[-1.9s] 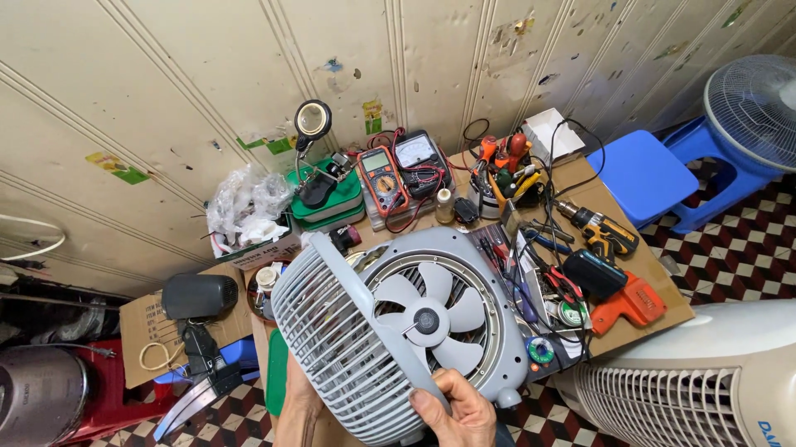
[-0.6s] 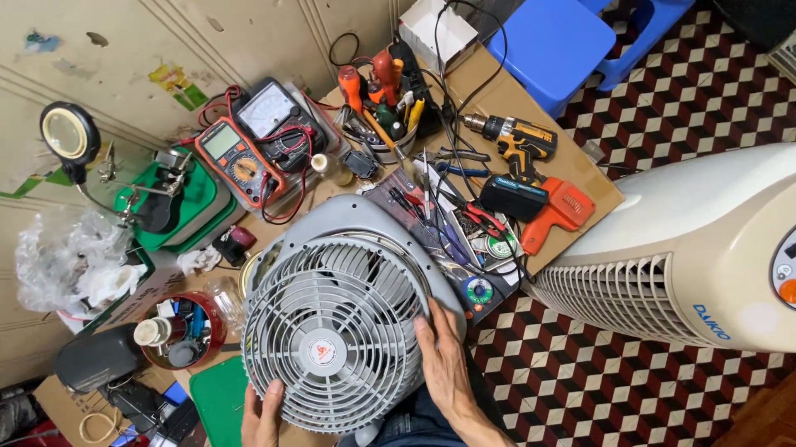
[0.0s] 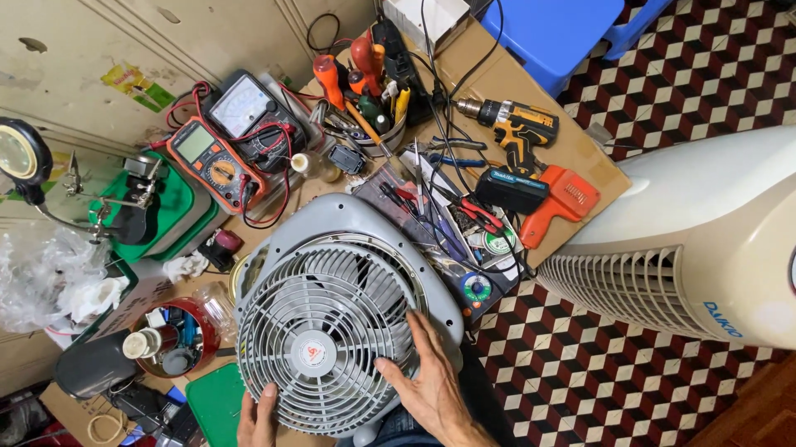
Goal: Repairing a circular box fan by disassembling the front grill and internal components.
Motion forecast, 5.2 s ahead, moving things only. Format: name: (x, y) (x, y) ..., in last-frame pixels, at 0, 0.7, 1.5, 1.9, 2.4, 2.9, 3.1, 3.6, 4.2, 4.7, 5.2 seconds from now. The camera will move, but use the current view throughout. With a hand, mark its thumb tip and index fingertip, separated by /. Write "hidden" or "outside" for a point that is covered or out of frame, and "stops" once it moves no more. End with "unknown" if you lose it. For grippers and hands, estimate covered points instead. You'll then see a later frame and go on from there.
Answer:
round grey fan grill: (322, 343) (325, 342) (328, 335) (332, 333) (332, 334) (337, 333) (337, 333) (335, 338) (332, 339) (327, 343) (324, 350)
left hand: (269, 390)/(258, 378) (261, 388)/(256, 373) (262, 375)/(251, 359) (270, 367)/(257, 357) (270, 369)/(256, 357) (278, 364)/(256, 358) (280, 364)/(257, 355) (276, 367)/(255, 360) (273, 368)/(254, 355) (260, 382)/(249, 361) (252, 391)/(239, 374)
right hand: (380, 362)/(417, 314) (388, 365)/(427, 317) (393, 362)/(429, 316) (394, 360)/(430, 317) (394, 368)/(429, 319) (398, 361)/(431, 317) (397, 362)/(431, 318) (395, 369)/(429, 323) (395, 378)/(429, 330) (393, 383)/(427, 336) (396, 384)/(424, 338)

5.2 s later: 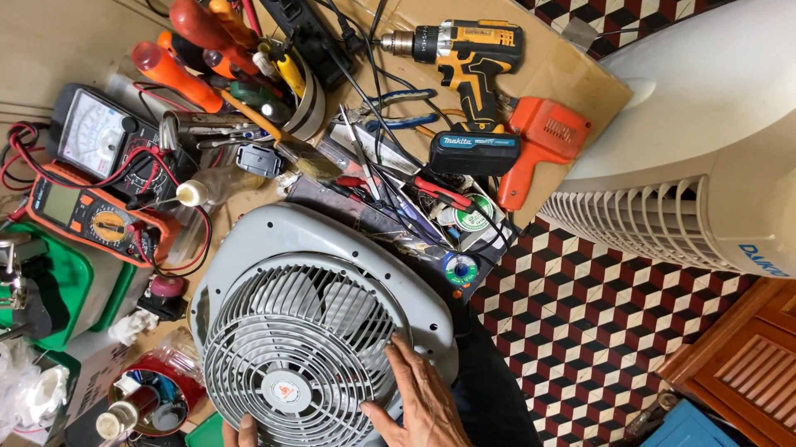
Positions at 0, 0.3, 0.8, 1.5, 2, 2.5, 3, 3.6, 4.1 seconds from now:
round grey fan grill: (300, 366) (300, 365) (301, 362) (298, 350) (288, 364) (289, 353) (291, 351) (294, 346) (299, 356)
left hand: (244, 414)/(229, 396) (248, 414)/(230, 397) (250, 409)/(231, 389) (256, 432)/(256, 412) (265, 429)/(257, 411) (267, 424)/(255, 406) (269, 417)/(252, 402) (294, 415)/(275, 400) (299, 436)/(277, 415)
right hand: (370, 406)/(395, 345) (371, 401)/(396, 340) (369, 401)/(393, 339) (384, 367)/(405, 311) (360, 375)/(387, 314) (363, 350)/(392, 290) (330, 335)/(361, 266) (326, 336)/(358, 261) (337, 332)/(366, 260)

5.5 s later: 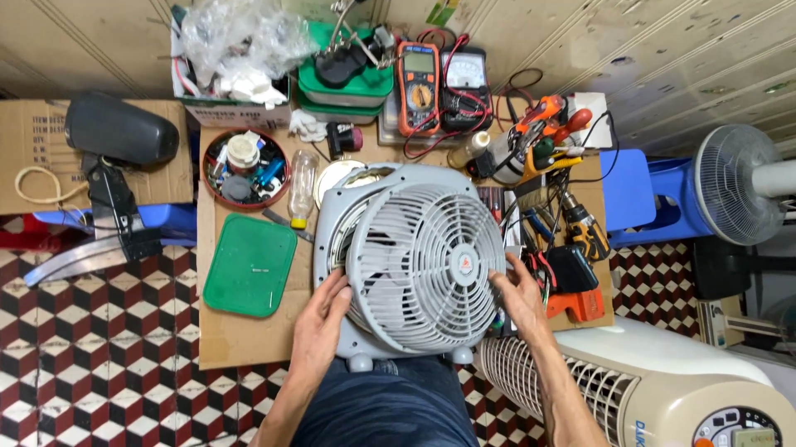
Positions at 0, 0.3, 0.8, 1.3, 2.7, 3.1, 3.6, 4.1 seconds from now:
round grey fan grill: (429, 266) (433, 264) (429, 268) (424, 271) (416, 269) stops
left hand: (343, 293)/(335, 273) (365, 297)/(356, 271) (355, 301)/(345, 274) (344, 295)/(335, 271) (337, 290)/(331, 265) (335, 294)/(330, 267) stops
right hand: (490, 274)/(511, 253) (494, 271)/(512, 251) (490, 279)/(510, 257) (480, 288)/(507, 269) (467, 293)/(498, 280) stops

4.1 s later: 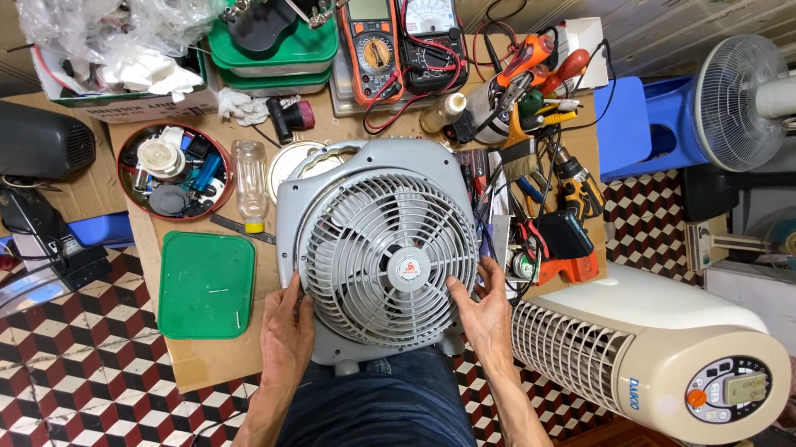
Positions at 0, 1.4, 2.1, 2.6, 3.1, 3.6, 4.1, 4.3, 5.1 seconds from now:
yellow and black cordless drill: (575, 194) (575, 194) (575, 194) (575, 194) (575, 194) (575, 194) (575, 194) (575, 194) (547, 194)
left hand: (308, 301)/(296, 275) (306, 305)/(295, 277) (307, 305)/(296, 278) (310, 304)/(298, 278) (310, 302)/(298, 274) (425, 296)/(418, 236) (439, 327)/(440, 241) (432, 330)/(431, 245) (450, 289)/(416, 246)
right hand: (448, 282)/(486, 258) (447, 285)/(486, 260) (449, 284)/(486, 261) (449, 285)/(481, 259) (444, 278)/(479, 252) (480, 286)/(505, 271) (517, 290)/(514, 279) (585, 261)/(574, 254) (538, 203)/(538, 210)

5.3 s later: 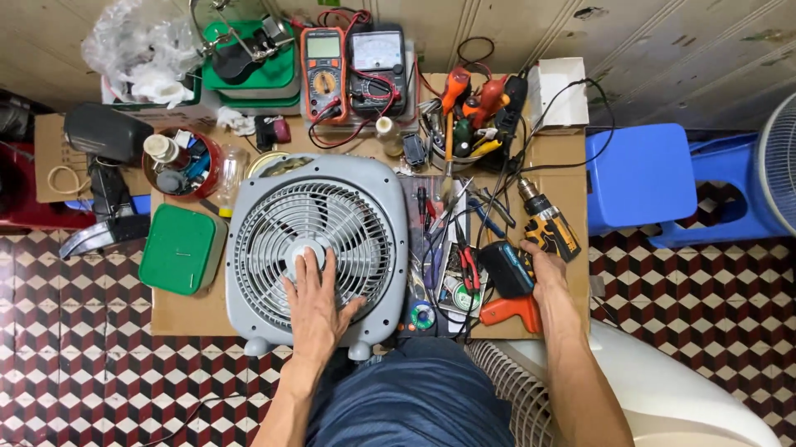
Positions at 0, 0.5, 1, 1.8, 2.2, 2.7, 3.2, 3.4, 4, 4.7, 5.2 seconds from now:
yellow and black cordless drill: (542, 236) (549, 242) (707, 295) (491, 287) (491, 283) (481, 285) (462, 265) (456, 265) (448, 277) (448, 277) (422, 285)
right hand: (522, 242)/(525, 249) (533, 250)/(535, 253) (658, 316)/(671, 283) (466, 299)/(467, 290) (468, 298)/(472, 288) (459, 304)/(462, 291) (438, 286)/(444, 263) (434, 285)/(438, 260) (430, 300)/(432, 273) (430, 300)/(437, 275) (416, 313)/(429, 296)

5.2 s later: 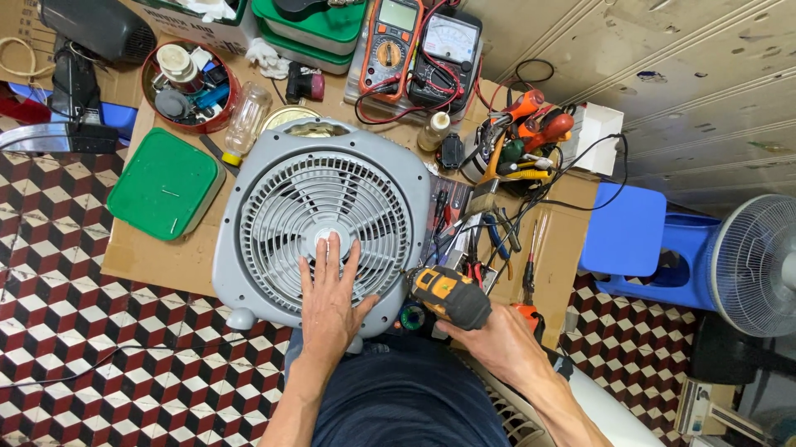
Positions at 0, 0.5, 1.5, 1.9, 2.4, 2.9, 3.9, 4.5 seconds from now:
yellow and black cordless drill: (453, 300) (445, 292) (466, 286) (476, 268) (456, 263) (448, 251) (448, 254) (446, 257)
right hand: (441, 327)/(452, 311) (433, 317)/(449, 294) (451, 316)/(461, 301) (460, 293)/(467, 273) (446, 289)/(464, 277) (442, 280)/(452, 250) (445, 284)/(444, 241) (446, 287)/(447, 234)

